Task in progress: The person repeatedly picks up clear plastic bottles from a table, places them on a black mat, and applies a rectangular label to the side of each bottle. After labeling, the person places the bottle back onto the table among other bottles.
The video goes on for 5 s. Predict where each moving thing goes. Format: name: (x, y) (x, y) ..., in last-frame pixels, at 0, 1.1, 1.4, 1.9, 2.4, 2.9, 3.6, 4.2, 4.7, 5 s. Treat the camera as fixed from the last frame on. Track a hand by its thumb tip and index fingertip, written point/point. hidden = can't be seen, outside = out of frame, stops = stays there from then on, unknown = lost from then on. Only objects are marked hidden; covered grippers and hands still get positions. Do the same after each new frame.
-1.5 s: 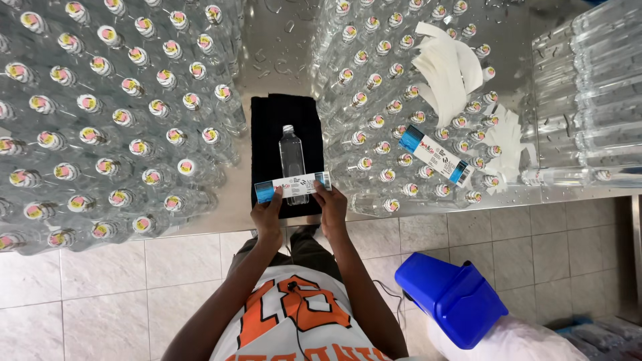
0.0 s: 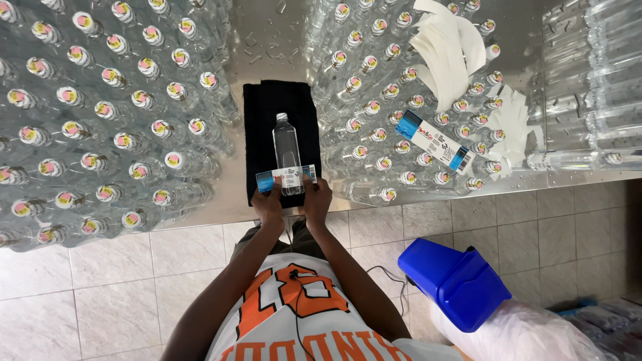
clear plastic bottle: (287, 154) (284, 153) (280, 149) (299, 165) (251, 192) (220, 182) (215, 187) stops
blue and white label: (288, 178) (272, 173) (270, 169) (286, 178) (245, 198) hidden hidden hidden hidden hidden
left hand: (279, 178)/(278, 184) (271, 174)/(270, 180) (263, 176)/(238, 170) (293, 191)/(269, 169) (260, 208)/(223, 190) (233, 213)/(235, 207) (328, 149)/(327, 114) (335, 170)/(328, 139) (332, 146)/(345, 111) (319, 99)/(309, 55)
right hand: (308, 175)/(308, 180) (272, 162)/(287, 158) (275, 165)/(279, 155) (282, 185)/(284, 158) (241, 210)/(250, 174) (217, 198)/(226, 164) (332, 203)/(324, 173) (413, 150)/(419, 132) (413, 151)/(417, 138) (446, 140)/(446, 131)

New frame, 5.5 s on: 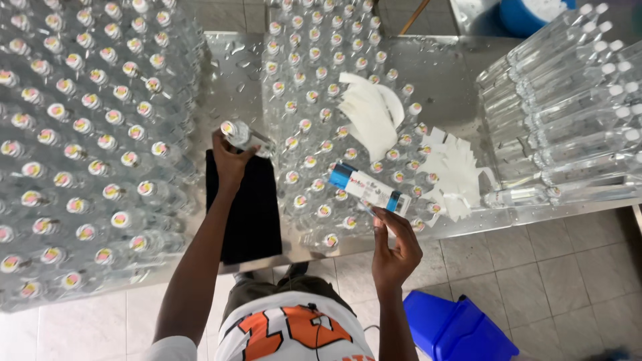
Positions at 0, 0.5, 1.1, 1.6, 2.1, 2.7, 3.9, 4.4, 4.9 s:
clear plastic bottle: (247, 138) (247, 216) stops
blue and white label: (369, 191) (283, 240) (256, 246) (222, 235) (213, 238) (234, 222) (325, 210) (379, 212) (484, 233)
white label backing strip: hidden hidden hidden hidden hidden (276, 223) (320, 209) (359, 209) (353, 107)
left hand: (257, 142)/(230, 127) (260, 202)/(236, 198) (233, 221)/(243, 209) (208, 232)/(218, 227) (209, 235)/(220, 234) (193, 218)/(199, 216) (341, 251)/(335, 213) (365, 197)/(367, 200) (340, 71)/(344, 72)
right hand: (377, 221)/(379, 214) (291, 238)/(294, 231) (265, 239)/(269, 224) (212, 242)/(215, 220) (214, 243)/(219, 226) (277, 243)/(284, 235) (339, 226)/(338, 224) (385, 223)/(387, 220) (513, 251)/(510, 243)

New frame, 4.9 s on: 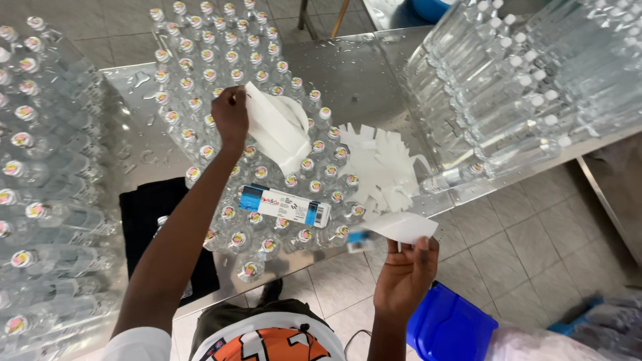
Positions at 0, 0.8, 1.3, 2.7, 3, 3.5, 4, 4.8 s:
clear plastic bottle: (177, 263) (177, 263) (177, 263) (177, 263) (177, 263) (174, 259) (162, 261) (159, 259)
blue and white label: (395, 231) (153, 234) (161, 277) (181, 280) (183, 280) (186, 281) (171, 278) (164, 277)
left hand: (240, 90)/(246, 90) (166, 251)/(136, 227) (148, 285)/(154, 290) (159, 287)/(159, 289) (161, 286)/(161, 290) (174, 286)/(172, 288) (166, 284)/(168, 286) (151, 278)/(145, 277)
right hand: (424, 244)/(421, 236) (152, 266)/(153, 231) (183, 292)/(182, 285) (206, 268)/(211, 268) (207, 268)/(213, 267) (207, 271)/(214, 267) (192, 275)/(186, 263) (156, 278)/(173, 262)

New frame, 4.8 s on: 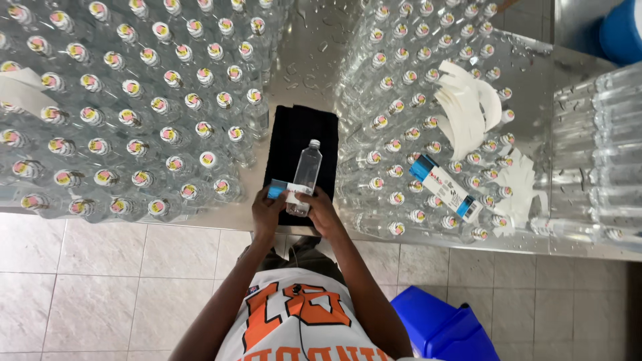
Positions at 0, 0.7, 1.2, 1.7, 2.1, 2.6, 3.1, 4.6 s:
clear plastic bottle: (305, 178) (316, 191) (296, 105) (272, 93) stops
clear plastic bottle: hidden hidden hidden hidden hidden (350, 57) (317, 138) (318, 176)
blue and white label: (294, 194) (306, 202) (287, 113) hidden hidden hidden hidden hidden
blue and white label: (444, 188) (444, 188) (444, 188) (444, 188) (444, 188) (445, 191) (447, 187) (322, 190)
left hand: (286, 190)/(275, 186) (311, 213)/(296, 187) (299, 220)/(279, 190) (292, 204)/(291, 185) (337, 79)/(347, 60) (347, 68)/(337, 36) (320, 115)/(293, 104) (307, 191)/(309, 183)
right hand: (293, 193)/(300, 184) (295, 215)/(307, 174) (283, 119)/(305, 93) (274, 114)/(280, 87) (372, 209)/(372, 193) (434, 202)/(442, 189) (437, 197)/(439, 184) (314, 200)/(322, 183)

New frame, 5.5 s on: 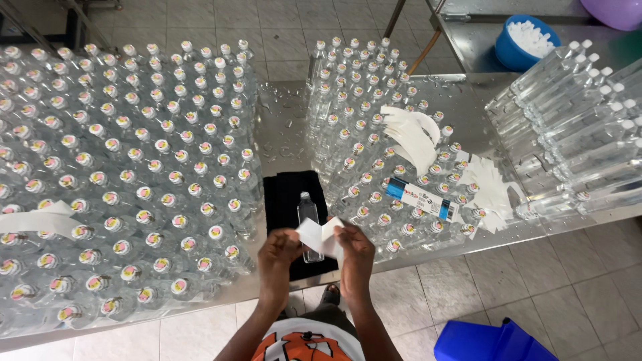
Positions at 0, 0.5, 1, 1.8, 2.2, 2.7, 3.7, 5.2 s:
blue and white label: (321, 237) (331, 237) (379, 223) (439, 214) (540, 229) (434, 187) (308, 248) (306, 248)
white label backing strip: (331, 235) (334, 258) (365, 243) (414, 211) (394, 138) (405, 138) stops
left hand: (296, 237)/(300, 235) (326, 218)/(328, 213) (349, 228)/(360, 224) (411, 187)/(425, 190) (380, 105)/(379, 102) (431, 209)/(423, 180) (290, 246)/(289, 247) (290, 247)/(287, 252)
right hand: (336, 231)/(336, 222) (376, 235)/(375, 220) (399, 222)/(393, 219) (461, 230)/(457, 224) (568, 241)/(565, 235) (452, 194)/(445, 190) (325, 247)/(328, 251) (324, 244)/(325, 252)

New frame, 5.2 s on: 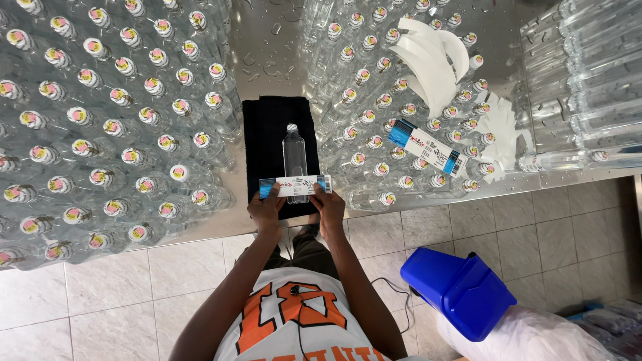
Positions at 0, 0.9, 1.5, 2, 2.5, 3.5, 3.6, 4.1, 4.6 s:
clear plastic bottle: (295, 163) (295, 163) (293, 166) (284, 165) (285, 164) (304, 168) (304, 176) (274, 104) (242, 66)
blue and white label: (295, 187) (296, 186) (293, 189) (281, 184) (278, 183) (282, 180) (289, 183) (264, 114) hidden
left hand: (277, 184)/(274, 189) (277, 187)/(276, 192) (281, 187)/(277, 193) (275, 187)/(273, 190) (274, 184)/(272, 191) (295, 200)/(267, 180) (296, 197)/(270, 175) (284, 196)/(249, 171) (270, 213)/(258, 193)
right hand: (315, 183)/(315, 191) (316, 184)/(315, 188) (310, 188)/(313, 190) (300, 186)/(297, 177) (284, 171)/(302, 165) (277, 194)/(286, 158) (275, 198)/(285, 162) (260, 123)/(278, 95) (250, 77)/(241, 56)

